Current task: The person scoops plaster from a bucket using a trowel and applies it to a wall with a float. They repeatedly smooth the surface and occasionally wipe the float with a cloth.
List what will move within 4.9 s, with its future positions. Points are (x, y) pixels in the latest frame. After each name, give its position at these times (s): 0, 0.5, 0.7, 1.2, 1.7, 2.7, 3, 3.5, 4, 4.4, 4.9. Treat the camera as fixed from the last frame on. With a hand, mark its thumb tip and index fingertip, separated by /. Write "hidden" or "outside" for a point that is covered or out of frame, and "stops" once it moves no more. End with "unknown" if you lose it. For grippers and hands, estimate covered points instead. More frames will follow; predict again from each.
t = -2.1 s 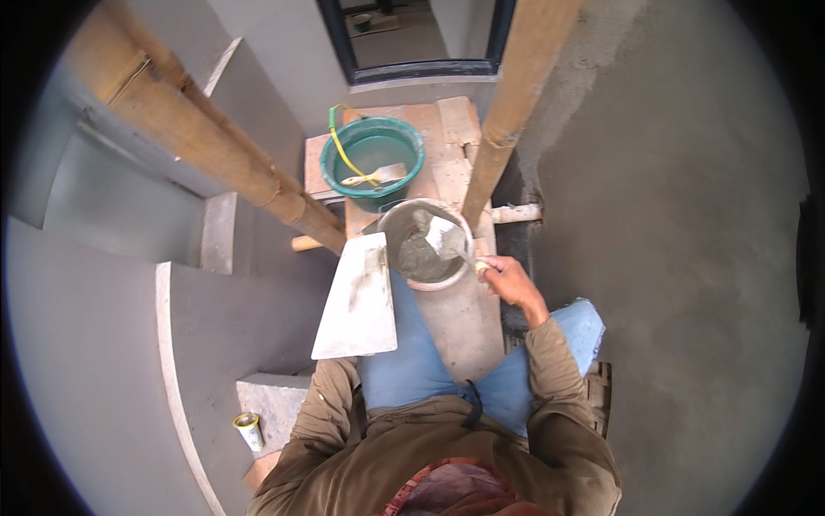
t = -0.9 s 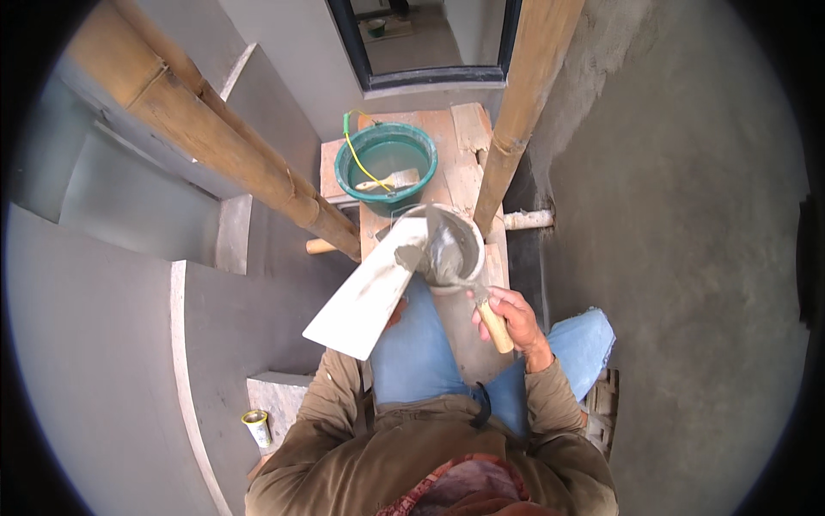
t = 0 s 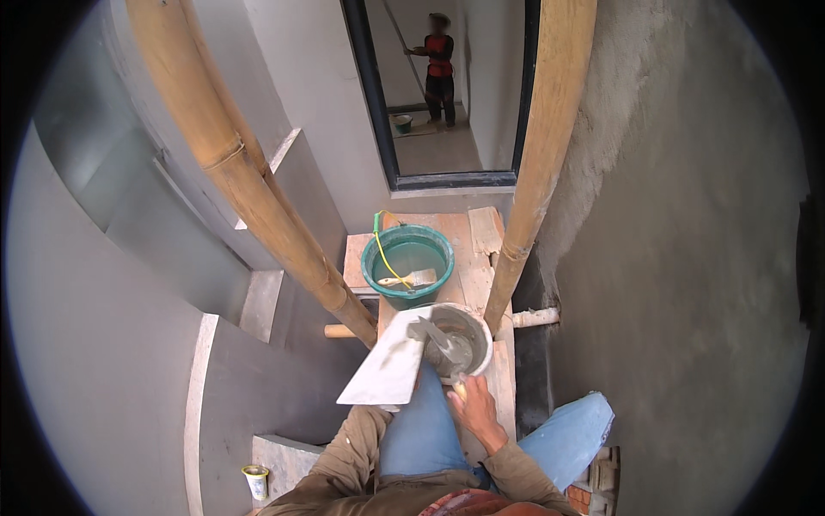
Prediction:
white rectangular plastering float: (388, 360) (411, 373) (445, 380) (523, 360) (563, 308) (613, 259) (629, 260) (653, 277) (610, 235) (624, 240) (657, 302)
metal trowel with wooden handle: (450, 355) (463, 358) (466, 358) (473, 358) hidden hidden hidden hidden hidden hidden hidden
left hand: (387, 353)/(403, 352) (406, 359)/(423, 360) (454, 371)/(468, 376) (523, 355)/(536, 358) (562, 298)/(572, 294) (613, 253)/(610, 258) (626, 264)/(618, 253) (643, 289)/(635, 274) (610, 232)/(602, 237) (621, 232)/(613, 242) (647, 304)/(641, 305)
right hand: (452, 396)/(463, 377) (458, 365)/(456, 371) (491, 382)/(495, 376) (695, 447)/(708, 440) unknown

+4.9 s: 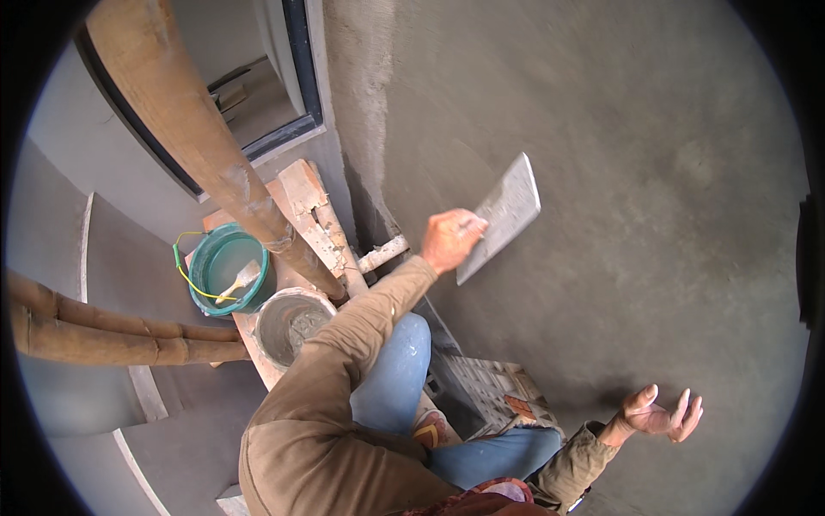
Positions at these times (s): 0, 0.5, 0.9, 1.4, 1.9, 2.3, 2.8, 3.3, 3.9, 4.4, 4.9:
white rectangular plastering float: (500, 217) (435, 166) (496, 216) (409, 130) (455, 173) (508, 239) (399, 145) (432, 157) (384, 120) (432, 166) (438, 226)
left hand: (485, 225)/(480, 225) (428, 166)/(426, 176) (477, 220)/(474, 222) (398, 119)/(395, 137) (444, 170)/(440, 181) (491, 241)/(489, 245) (388, 138)/(387, 153) (419, 158)/(419, 168) (376, 115)/(373, 128) (420, 163)/(418, 174) (430, 225)/(428, 235)

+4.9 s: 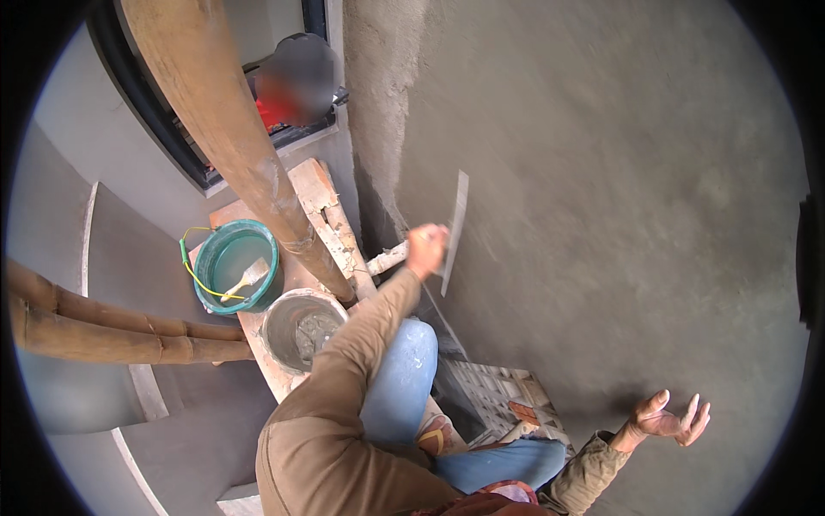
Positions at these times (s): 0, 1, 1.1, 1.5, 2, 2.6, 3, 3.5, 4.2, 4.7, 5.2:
white rectangular plastering float: (454, 232) (464, 241) (420, 198) (410, 157) (487, 252) (470, 216) (429, 206) (464, 229) (457, 306) (482, 346) (476, 352)
left hand: (446, 231)/(443, 241) (444, 235)/(446, 240) (414, 198)/(414, 208) (401, 152)/(395, 165) (467, 253)/(470, 256) (454, 222)/(452, 230) (423, 206)/(421, 217) (451, 229)/(451, 236) (459, 317)/(464, 324) (445, 319)/(445, 309) (462, 250)/(460, 225)
right hand: (671, 390)/(700, 396) (677, 394)/(705, 400) (676, 394)/(705, 399) (672, 402)/(702, 403) (675, 398)/(706, 401) (672, 395)/(702, 398) (674, 393)/(704, 397) (671, 396)/(701, 398) (484, 388)/(498, 372) (462, 379)/(472, 371) (453, 380)/(463, 372)

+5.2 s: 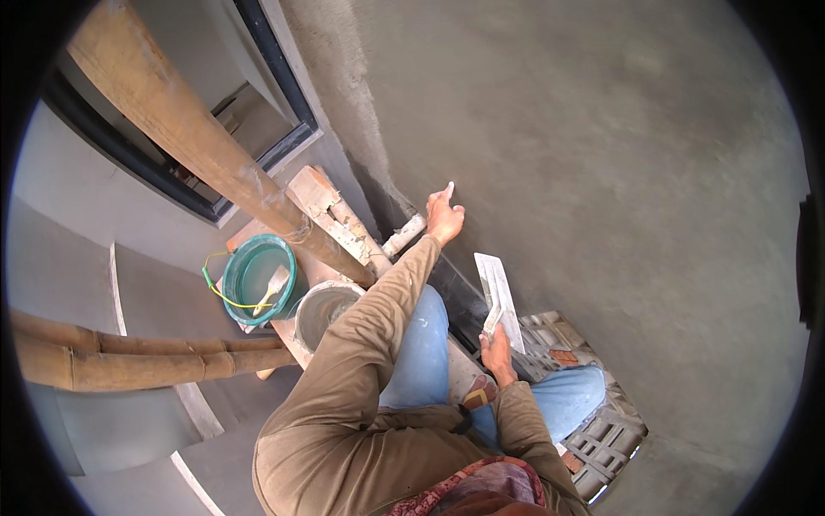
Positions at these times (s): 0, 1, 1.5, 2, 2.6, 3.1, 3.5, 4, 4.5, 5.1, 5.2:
white rectangular plastering float: (499, 303) (495, 306) (497, 305) (477, 271) (387, 122) (388, 38) (463, 82) (383, 41) (486, 97) (415, 22) (445, 47)
left hand: (458, 208)/(451, 185) (464, 204)/(453, 196) (455, 207)/(449, 207) (485, 303)/(481, 290) (367, 129)/(385, 129) (386, 43)/(379, 47) (442, 88)/(433, 86) (371, 37)/(379, 54) (457, 89)/(460, 93) (401, 27)/(403, 36) (421, 44)/(422, 50)
right hand: (483, 336)/(491, 326) (482, 338)/(490, 329) (483, 338)/(491, 327) (479, 309)/(485, 292) (690, 249)/(722, 248) (681, 230)/(711, 225) (678, 233)/(712, 227) (673, 237)/(710, 228) stops

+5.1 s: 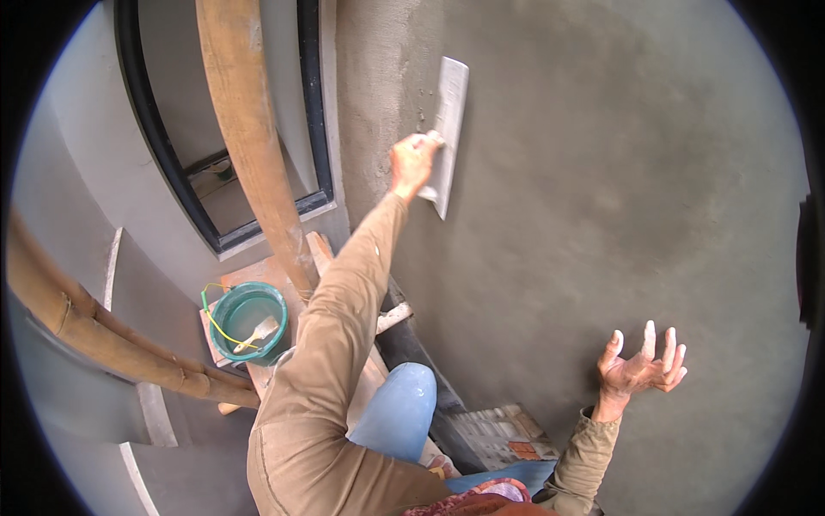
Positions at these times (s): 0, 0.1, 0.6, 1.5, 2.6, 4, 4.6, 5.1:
white rectangular plastering float: (446, 137) (465, 165) (408, 116) (533, 274) (482, 253) (461, 295) (396, 253) (405, 238)
left hand: (435, 139)/(434, 146) (448, 159)/(446, 163) (399, 110)/(401, 128) (505, 273)/(503, 274) (460, 262)/(462, 267) (449, 296)/(448, 308) (391, 253)/(389, 270) (396, 237)/(395, 251)
right hand: (619, 332)/(650, 323) (621, 332)/(651, 323) (620, 333)/(653, 323) (622, 333)/(655, 324) (621, 332)/(661, 324) (618, 334)/(662, 324) (623, 333)/(663, 324) (624, 339)/(669, 330)

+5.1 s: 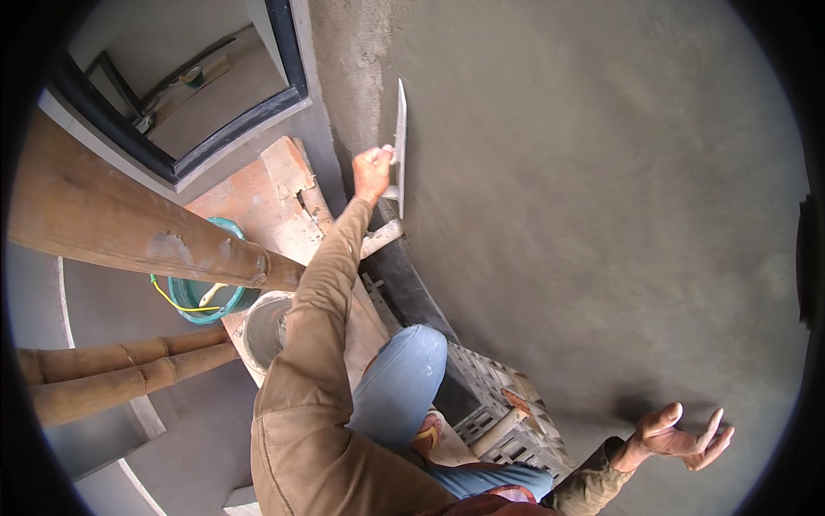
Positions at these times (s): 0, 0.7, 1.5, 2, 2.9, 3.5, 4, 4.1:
white rectangular plastering float: (400, 148) (429, 233) (399, 198) (469, 277) (410, 251) (409, 224) (411, 274) (417, 279)
left hand: (387, 147)/(385, 166) (416, 230)/(415, 249) (390, 196)/(392, 212) (459, 273)/(463, 289) (397, 244)/(409, 257) (391, 213)/(409, 224) (396, 266)/(410, 277) (401, 271)/(415, 281)

